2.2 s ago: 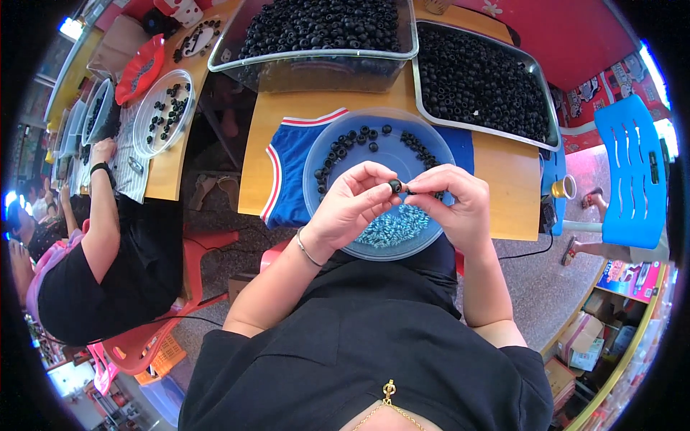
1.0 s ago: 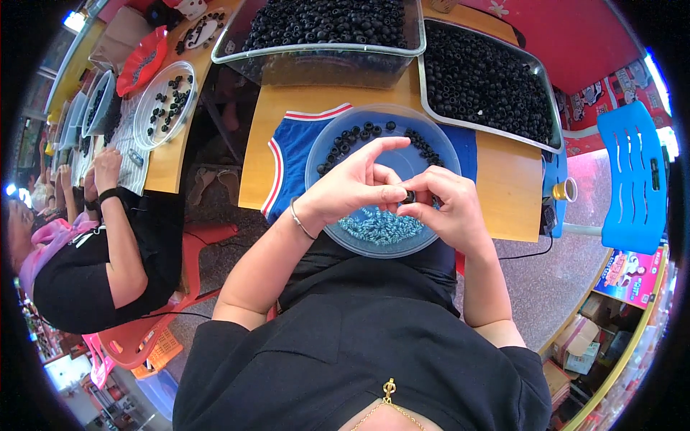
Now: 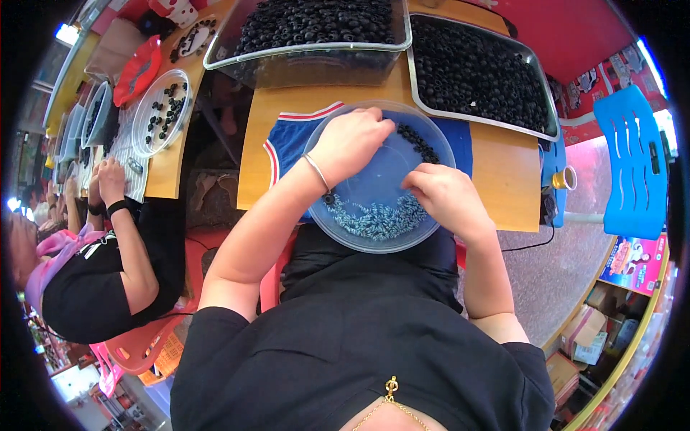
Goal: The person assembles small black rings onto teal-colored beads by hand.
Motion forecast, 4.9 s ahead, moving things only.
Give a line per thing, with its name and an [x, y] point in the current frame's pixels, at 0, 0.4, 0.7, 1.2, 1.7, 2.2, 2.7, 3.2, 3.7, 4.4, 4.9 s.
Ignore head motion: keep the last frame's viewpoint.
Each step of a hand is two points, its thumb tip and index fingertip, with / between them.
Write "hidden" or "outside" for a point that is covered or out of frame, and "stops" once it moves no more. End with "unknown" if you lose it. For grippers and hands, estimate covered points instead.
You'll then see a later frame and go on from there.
black round bead: hidden [378, 147] [380, 155] [383, 171] [392, 180] [383, 170] [386, 174] [395, 186] [394, 188] [400, 186] [408, 177]
small black ring insert: hidden hidden hidden hidden hidden hidden [411, 173] [404, 192] [401, 194] [407, 190] [417, 179]
left hand: [381, 142]/[388, 129] [375, 150]/[380, 142] [380, 168]/[380, 162] [375, 168]/[383, 160] [384, 178]/[392, 168] [379, 168]/[385, 158] [375, 170]/[389, 159] [382, 180]/[390, 171] [384, 180]/[390, 173] [389, 179]/[393, 172] [394, 172]/[399, 166]
right hand: [418, 188]/[414, 184] [415, 195]/[412, 188] [416, 193]/[412, 185] [409, 180]/[404, 165] [412, 175]/[409, 158] [427, 179]/[423, 175] [411, 178]/[417, 166] [402, 198]/[414, 185] [399, 202]/[415, 188] [397, 200]/[421, 188] [405, 189]/[429, 181]

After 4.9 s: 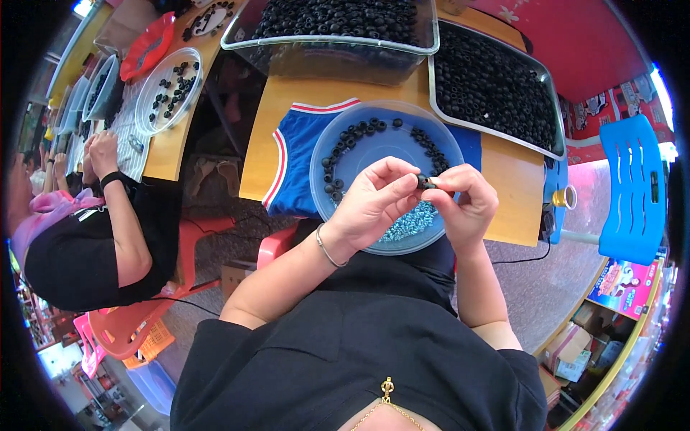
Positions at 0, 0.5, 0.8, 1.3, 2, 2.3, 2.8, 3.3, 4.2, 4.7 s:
black round bead: [422, 181] [423, 183] [420, 187] [426, 197] hidden hidden hidden hidden hidden hidden
left hand: [408, 175]/[413, 169] [412, 178]/[415, 170] [411, 180]/[414, 165] [421, 191]/[424, 140] [428, 108]/[431, 85] [387, 36]/[391, 18] [407, 159]/[416, 151] [409, 189]/[415, 181] [410, 180]/[413, 170] [415, 173]/[411, 163]
right hand: [417, 192]/[441, 188] [415, 194]/[440, 188] [413, 202]/[432, 183] [410, 213]/[418, 184] [447, 176]/[445, 140] [427, 184]/[423, 172] [416, 187]/[415, 178] [417, 186]/[422, 179] [423, 177]/[423, 168] [425, 173]/[429, 168]

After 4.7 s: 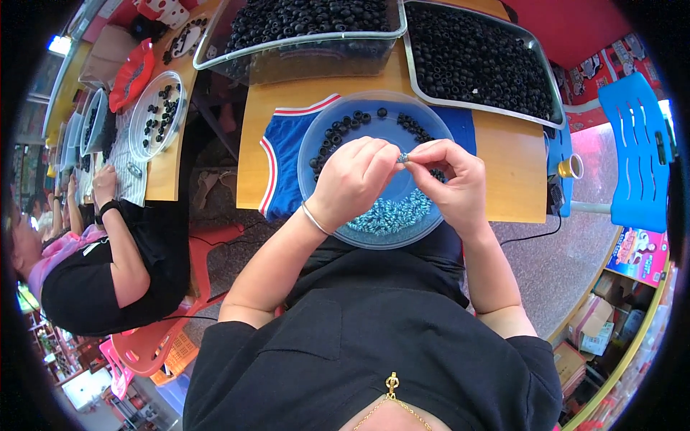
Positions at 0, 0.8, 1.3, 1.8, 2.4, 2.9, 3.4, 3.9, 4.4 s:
tangled teal metal springs: [402, 157] [405, 168] [400, 172] [398, 176] [396, 171] [398, 169] stops
left hand: [402, 163]/[396, 154] [403, 161]/[396, 172] [395, 157]/[397, 182] [391, 159]/[397, 184] [387, 158]/[392, 166] [395, 175]/[393, 163] [395, 176]/[394, 165] [398, 172]/[397, 166] [398, 165]/[399, 169]
right hand: [413, 162]/[416, 156] [417, 172]/[421, 166] [413, 173]/[412, 162] [408, 180]/[408, 163] [406, 176]/[407, 165] [409, 170]/[407, 165] stops

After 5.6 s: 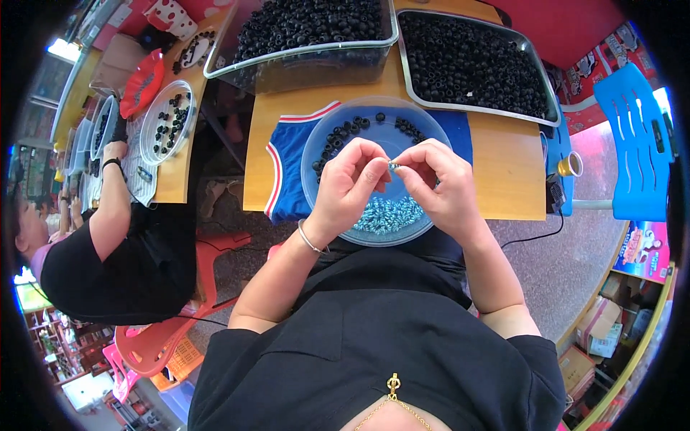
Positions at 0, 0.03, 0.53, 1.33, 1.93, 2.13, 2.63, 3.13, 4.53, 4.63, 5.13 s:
left hand: [385, 158]/[386, 161] [385, 158]/[385, 161] [386, 165]/[390, 152] [389, 167]/[389, 155] [396, 165]/[396, 153] [397, 164]/[397, 155] [397, 165]/[393, 159] [403, 168]/[397, 168] [395, 166]/[392, 153] [395, 167]/[393, 158] [397, 170]/[398, 176]
right hand: [403, 169]/[404, 161] [403, 169]/[404, 161] [407, 164]/[407, 157] [410, 165]/[406, 157] [416, 160]/[412, 149] [418, 159]/[414, 148] [415, 160]/[410, 147] [416, 164]/[413, 149] [407, 163]/[407, 147] [409, 163]/[408, 150] [410, 170]/[410, 161]

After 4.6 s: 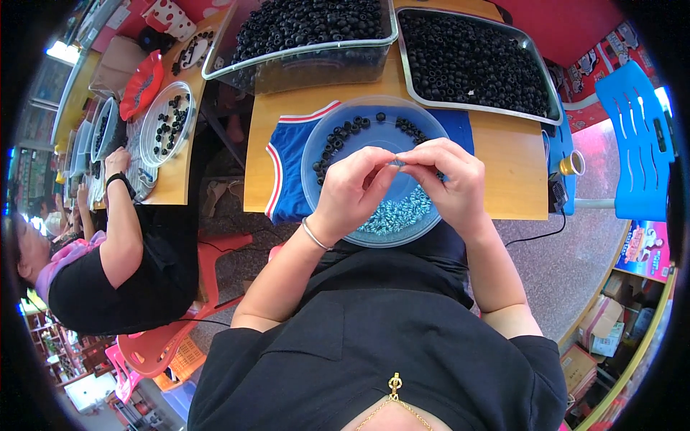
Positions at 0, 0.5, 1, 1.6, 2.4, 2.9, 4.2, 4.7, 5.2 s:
tangled teal metal springs: [397, 163] [401, 173] [401, 176] [399, 184] [401, 169] [405, 171] [401, 165] stops
left hand: [395, 168]/[394, 159] [397, 171]/[398, 177] [397, 167]/[394, 190] [396, 167]/[396, 197] [392, 160]/[399, 178] [396, 154]/[398, 185] [390, 153]/[396, 184] [394, 153]/[401, 174] [392, 154]/[400, 174]
right hand: [409, 164]/[408, 151] [411, 171]/[410, 162] [412, 175]/[410, 165] [410, 178]/[409, 171] [407, 170]/[406, 164] [410, 170]/[413, 160] [406, 166]/[411, 158] [406, 161]/[411, 156] [402, 166]/[411, 157]

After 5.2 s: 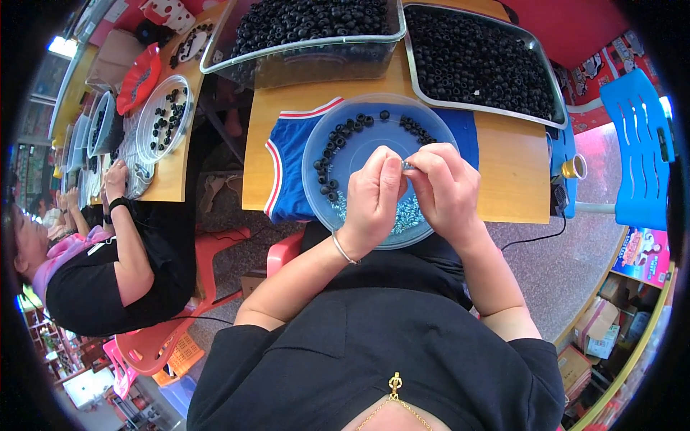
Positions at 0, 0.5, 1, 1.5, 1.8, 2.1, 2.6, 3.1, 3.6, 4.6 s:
left hand: [397, 155]/[404, 175] [404, 160]/[402, 171] [396, 153]/[400, 170] [402, 161]/[404, 170] [411, 169]/[408, 166] [410, 169]/[409, 164] [399, 162]/[402, 161] [380, 178]/[377, 177] [376, 199]/[374, 193] [404, 205]/[404, 197]
right hand: [406, 167]/[416, 158] [408, 170]/[412, 169] [405, 171]/[420, 159] [412, 166]/[421, 158] [416, 166]/[423, 161] [419, 163]/[426, 163] [417, 160]/[420, 152] [396, 185]/[394, 166] [396, 204]/[399, 195] [420, 205]/[417, 197]

